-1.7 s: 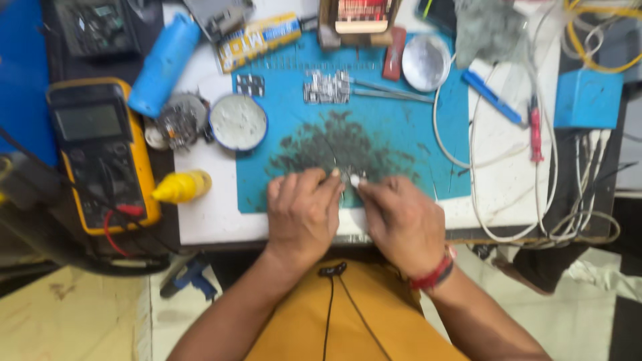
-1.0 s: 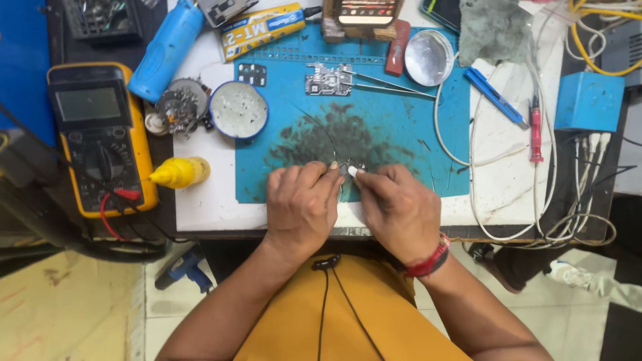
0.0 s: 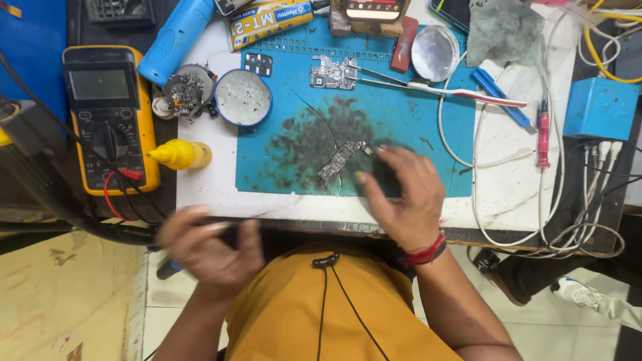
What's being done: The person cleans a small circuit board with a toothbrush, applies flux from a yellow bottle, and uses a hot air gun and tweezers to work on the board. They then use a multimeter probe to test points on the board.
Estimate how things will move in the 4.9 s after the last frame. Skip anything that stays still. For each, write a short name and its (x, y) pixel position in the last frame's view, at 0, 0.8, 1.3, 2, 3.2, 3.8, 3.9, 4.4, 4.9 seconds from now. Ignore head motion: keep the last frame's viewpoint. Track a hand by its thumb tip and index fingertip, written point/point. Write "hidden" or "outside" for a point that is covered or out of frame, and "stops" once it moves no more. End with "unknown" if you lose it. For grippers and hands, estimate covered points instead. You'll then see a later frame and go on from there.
yellow nozzle bottle: (182, 154) (203, 166) (291, 52) (289, 58) stops
black and yellow hot air gun: (20, 165) (20, 165) (20, 165) (1, 208) (236, 274) (309, 121) (308, 110) (286, 102) (287, 104)
metal tweezers: (391, 79) (391, 79) (391, 79) (391, 79) (380, 94) (487, 72) (515, 98) (404, 194) (397, 192)
left hand: (252, 214)/(213, 216) (227, 161)/(187, 142) (304, 89)/(257, 35) (42, 218)/(3, 205) (208, 312)/(201, 274) (351, 102)/(335, 123) (355, 90)/(337, 109) (322, 83)/(312, 103) (323, 86)/(313, 109)
right hand: (359, 177)/(381, 150) (320, 192)/(363, 137) (323, 191)/(369, 138) (327, 227)/(348, 198) (399, 111)/(388, 82) (503, 69)/(535, 31) (489, 109)/(520, 73) (388, 191)/(393, 175) (377, 183)/(384, 169)

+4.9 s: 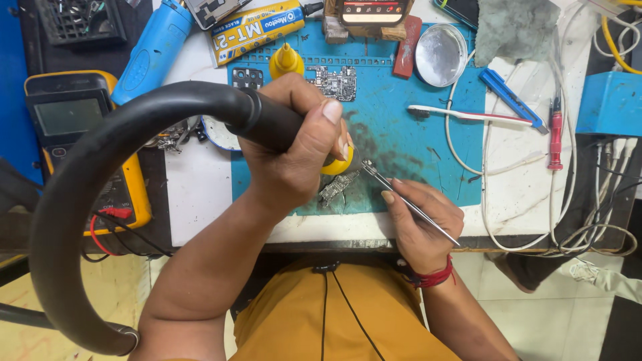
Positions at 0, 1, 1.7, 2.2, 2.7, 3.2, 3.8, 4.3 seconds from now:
black and yellow hot air gun: (291, 132) (293, 132) (301, 141) (296, 135) stops
left hand: (333, 107)/(321, 135) (333, 111)/(323, 141) (343, 120)/(331, 150) (338, 116)/(326, 143) (339, 114)/(324, 142) stops

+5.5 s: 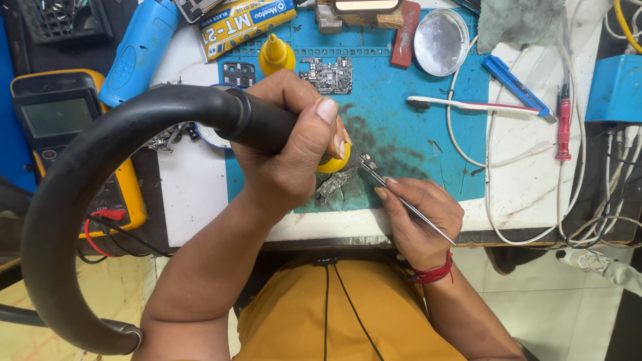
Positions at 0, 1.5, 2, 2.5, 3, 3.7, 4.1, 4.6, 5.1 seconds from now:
black and yellow hot air gun: (281, 129) hidden (282, 129) (282, 130) (283, 129) (283, 130) (273, 133) (259, 274) outside
metal tweezers: (407, 203) (406, 202) (407, 202) (407, 202) (407, 201) (406, 201) (424, 195) (427, 191) (418, 197)
right hand: (382, 190)/(390, 180) (381, 189)/(389, 179) (381, 190)/(390, 180) (381, 189)/(389, 179) (381, 189)/(389, 179) (381, 188)/(389, 178) (397, 179)/(406, 168) (402, 178)/(415, 165) (395, 186)/(406, 175)

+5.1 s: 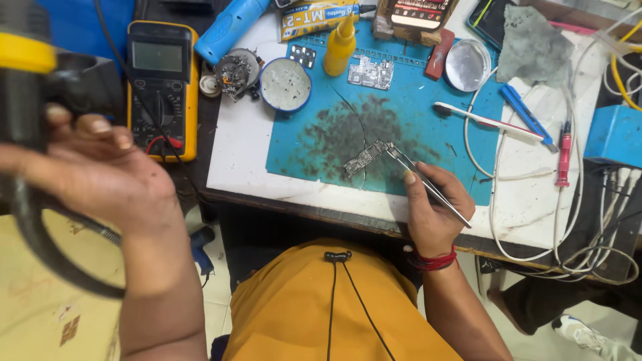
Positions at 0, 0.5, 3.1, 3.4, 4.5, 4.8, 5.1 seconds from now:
narrow circuit board with wire: (365, 157) (365, 157) (365, 157) (365, 157) (350, 131) stops
black and yellow hot air gun: (20, 85) (97, 117) stops
metal tweezers: (428, 186) (429, 189) (290, 150) (301, 156) (318, 134) (317, 136) (323, 138)
green soldering iron: hidden hidden hidden (474, 187) (416, 156) (425, 174) (422, 178)
left hand: (3, 170)/(74, 133) (109, 170)/(151, 161) (308, 160)/(305, 151) (320, 164)/(315, 154) (338, 139)/(334, 127) (338, 139)/(332, 130) (341, 141)/(338, 132)

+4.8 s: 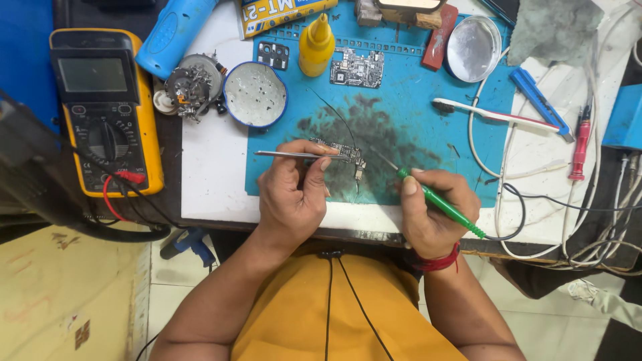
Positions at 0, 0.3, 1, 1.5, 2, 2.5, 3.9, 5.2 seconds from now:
narrow circuit board with wire: (341, 149) (341, 149) (341, 149) (341, 149) (341, 149) (341, 149) (346, 153) (330, 164)
metal tweezers: (302, 155) (309, 156) (309, 158) (310, 159) (309, 159) (310, 158) (304, 155) (239, 167)
green soldering iron: (428, 195) (425, 197) (420, 196) (420, 197) (421, 197) (420, 198) (394, 183) (358, 172)
left hand: (327, 158)/(320, 148) (331, 158)/(327, 149) (332, 159)/(326, 150) (331, 160)/(326, 151) (332, 160)/(327, 151) (332, 159)/(327, 150) (328, 159)/(325, 151) (258, 167)/(246, 154)
right hand: (411, 181)/(418, 175) (407, 180)/(414, 181) (401, 180)/(408, 183) (401, 181)/(409, 184) (401, 181)/(409, 184) (401, 180)/(408, 183) (382, 178)/(381, 158) (358, 176)/(342, 151)

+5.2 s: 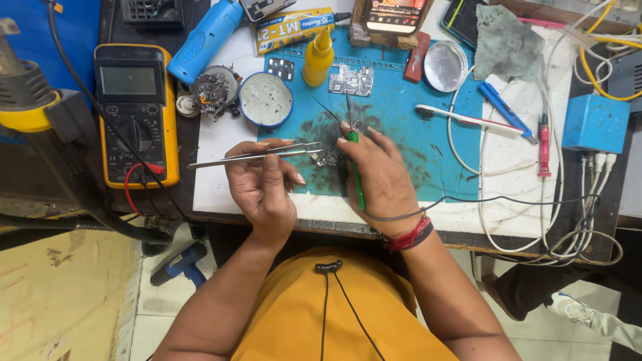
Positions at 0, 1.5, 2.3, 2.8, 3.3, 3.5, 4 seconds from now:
narrow circuit board with wire: (331, 156) (364, 157) stops
metal tweezers: (256, 155) (312, 147) stops
green soldering iron: (355, 160) (411, 182) stops
left hand: (272, 155)/(261, 145) (334, 146)/(329, 140) stops
right hand: (355, 167)/(342, 140) (396, 170)/(400, 173) stops

